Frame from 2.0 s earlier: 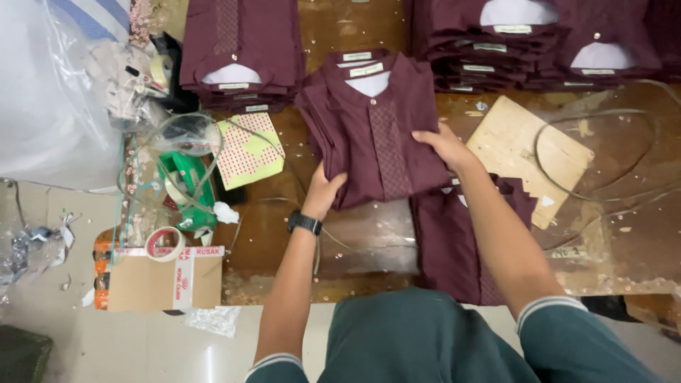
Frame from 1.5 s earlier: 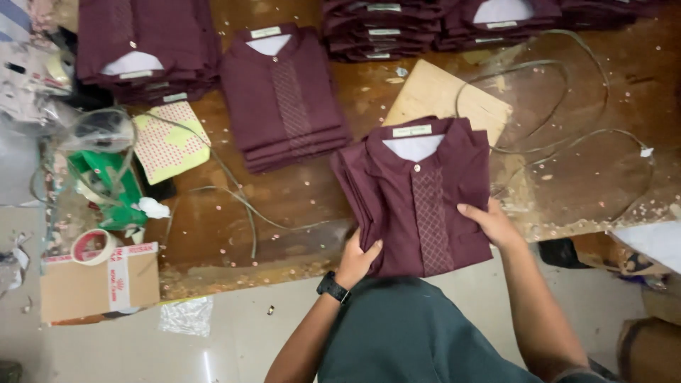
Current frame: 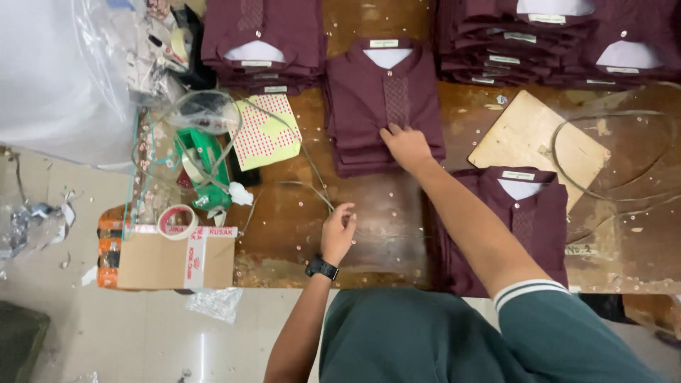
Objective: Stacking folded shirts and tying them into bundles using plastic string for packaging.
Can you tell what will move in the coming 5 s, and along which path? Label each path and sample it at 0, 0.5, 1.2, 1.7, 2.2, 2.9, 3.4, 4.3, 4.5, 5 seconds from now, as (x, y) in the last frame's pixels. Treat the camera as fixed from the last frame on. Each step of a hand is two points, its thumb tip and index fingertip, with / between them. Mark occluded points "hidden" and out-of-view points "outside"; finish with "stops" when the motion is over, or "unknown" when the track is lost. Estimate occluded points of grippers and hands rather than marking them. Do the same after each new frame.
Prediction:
stack of folded maroon shirts: (385, 102) (385, 102) (385, 102) (385, 102) (387, 104) (387, 103) (387, 103) (392, 105) (409, 114) (538, 215)
left hand: (354, 216)/(353, 204) (357, 199)/(358, 189) (354, 203)/(355, 195) (341, 172)/(351, 172) (360, 127)/(341, 142) (361, 132)/(347, 139) (360, 129)/(346, 133) (362, 139)/(353, 130) (374, 153)/(367, 144) (479, 251)/(474, 240)
right hand: (393, 141)/(383, 132) (395, 158)/(385, 136) (391, 162)/(383, 138) (392, 159)/(386, 140) (391, 164)/(384, 137) (410, 153)/(378, 160) (438, 148)/(407, 150) (428, 121)/(434, 106) (447, 138)/(455, 117) (578, 248)/(584, 227)

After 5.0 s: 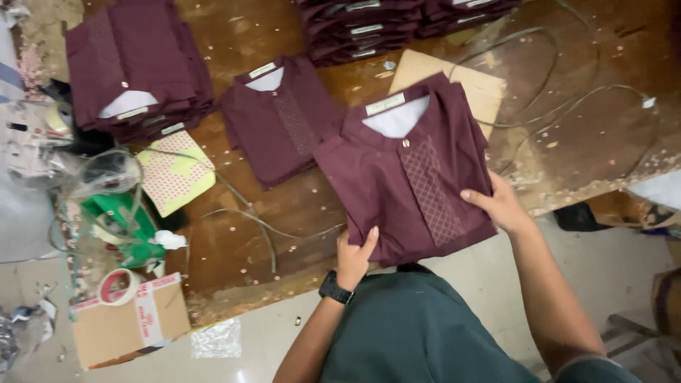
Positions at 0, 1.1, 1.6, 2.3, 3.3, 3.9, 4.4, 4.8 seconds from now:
stack of folded maroon shirts: (413, 176) (446, 200) stops
grey-green plastic string: (303, 237) (303, 237) (531, 141) (339, 205) (474, 160) (441, 169) (468, 169) (459, 165)
left hand: (374, 227)/(370, 218) (354, 246)/(348, 224) (341, 216)/(340, 209) (520, 221)/(487, 220) (511, 177)/(517, 193) (489, 179)/(480, 193) (497, 169)/(498, 137) (494, 152)/(493, 142)
right hand: (459, 194)/(462, 172) (499, 197)/(495, 183) (495, 154)/(497, 152) (598, 123)/(590, 119) (565, 111)/(533, 132) (471, 152)/(469, 144) (643, 170)/(652, 167) (465, 196)/(487, 145)

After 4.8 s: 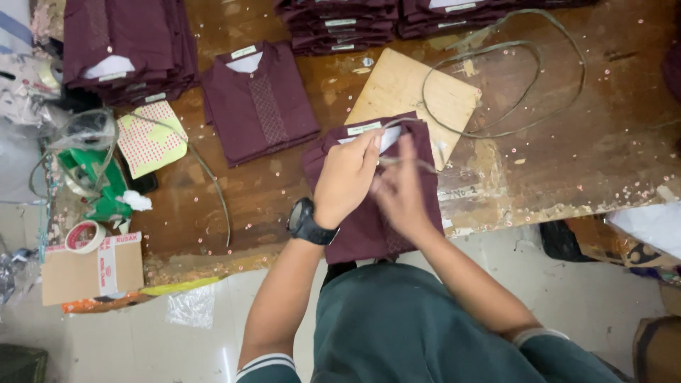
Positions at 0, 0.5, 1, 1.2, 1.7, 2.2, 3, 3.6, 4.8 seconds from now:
grey-green plastic string: (399, 160) (402, 162) (384, 158) (382, 186) (383, 186) (384, 188) (371, 191) (381, 196) (372, 181)
left hand: (375, 139)/(387, 132) (374, 142)/(388, 134) (357, 161)/(354, 162) (302, 193)/(300, 200) (331, 174)/(323, 173) (329, 202)/(315, 207) (378, 253)/(369, 268) (368, 256)/(376, 259) (327, 232)/(324, 248)
right hand: (372, 185)/(398, 138) (397, 189)/(398, 172) (425, 170)/(420, 182) (504, 179)/(516, 193) (469, 168)/(480, 155) (481, 181)/(488, 188) (414, 53)/(442, 53) (394, 110)/(397, 109) (454, 131)/(471, 117)

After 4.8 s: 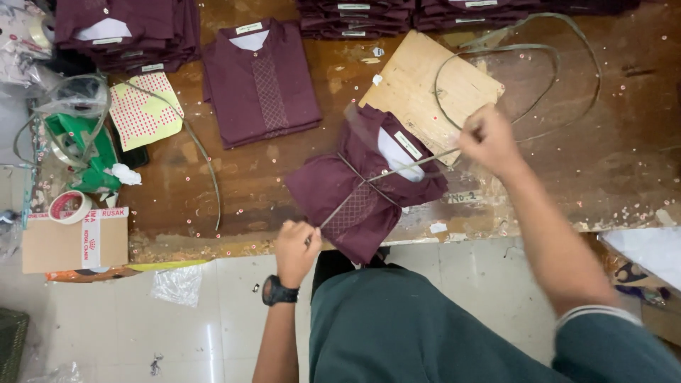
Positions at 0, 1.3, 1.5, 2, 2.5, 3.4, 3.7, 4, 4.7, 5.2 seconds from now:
stack of folded maroon shirts: (367, 184) (361, 183) (361, 183) (361, 183) (364, 181) (354, 183) (353, 182) (353, 181) (353, 181) (360, 190)
grey-green plastic string: (367, 181) (362, 183) (364, 184) (361, 183) (367, 184) (366, 176) (363, 178) (366, 179) (357, 171) (337, 171)
left hand: (316, 228)/(311, 244) (317, 235)/(308, 253) (321, 233)/(312, 252) (317, 232)/(308, 248) (318, 232)/(317, 249) (334, 245)/(327, 222) (340, 248)/(352, 235) (326, 256)/(325, 243) (349, 182)/(350, 200) (330, 181)/(325, 194)
right hand: (458, 138)/(477, 125) (474, 147)/(482, 145) (467, 151)/(468, 147) (384, 193)/(387, 191) (418, 137)/(418, 137) (385, 116)/(379, 118) (394, 123)/(385, 116) (392, 111)/(393, 110) (322, 241)/(314, 236) (382, 175)/(388, 166)

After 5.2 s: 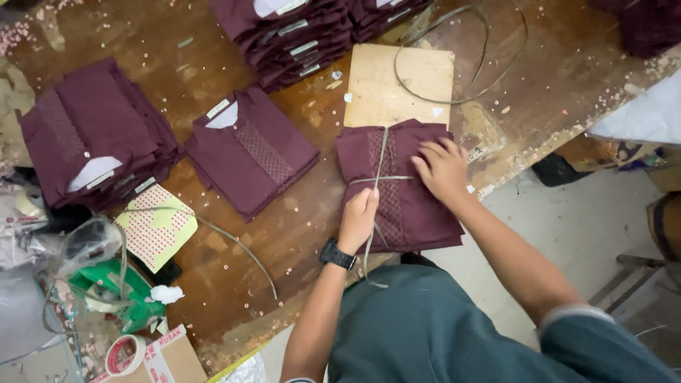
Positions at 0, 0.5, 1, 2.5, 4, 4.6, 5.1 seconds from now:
grey-green plastic string: (377, 179) (386, 176) (381, 177) (384, 182) (389, 180) (398, 180) (395, 181)
left hand: (376, 189)/(375, 204) (386, 194)/(383, 209) (385, 200)/(387, 200) (391, 195)/(388, 201) stops
right hand: (412, 164)/(413, 154) (387, 226)/(383, 229) (385, 150)/(383, 150) (399, 182)/(396, 180) (402, 178)/(406, 178) (405, 188)/(413, 187) (408, 183)/(412, 183)

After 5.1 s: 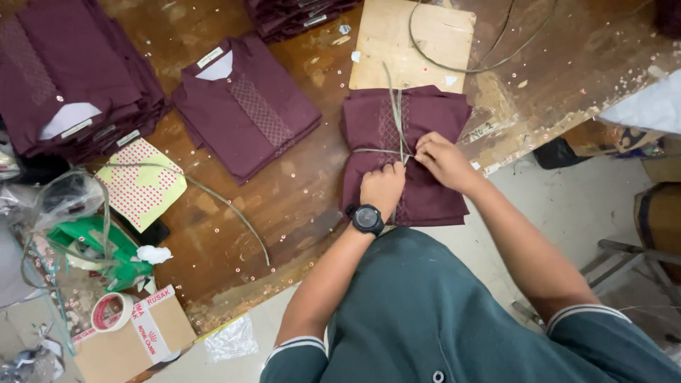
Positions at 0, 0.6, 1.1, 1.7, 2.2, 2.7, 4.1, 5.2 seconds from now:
grey-green plastic string: (402, 154) (397, 156) (392, 154) (388, 160) (394, 128) (400, 151) (398, 141) (401, 154)
left hand: (397, 171)/(396, 177) (395, 170)/(391, 178) (393, 178)/(389, 182) (391, 182)/(382, 190) (406, 181)/(403, 175) (417, 148)/(401, 154) (402, 139)/(408, 123) (404, 136)/(411, 124)
right hand: (416, 157)/(419, 158) (406, 169)/(407, 159) (389, 178)/(375, 172) (391, 144)/(378, 141) (373, 74)/(358, 72) (410, 145)/(403, 128) (404, 153)/(415, 148) (404, 154)/(402, 144)

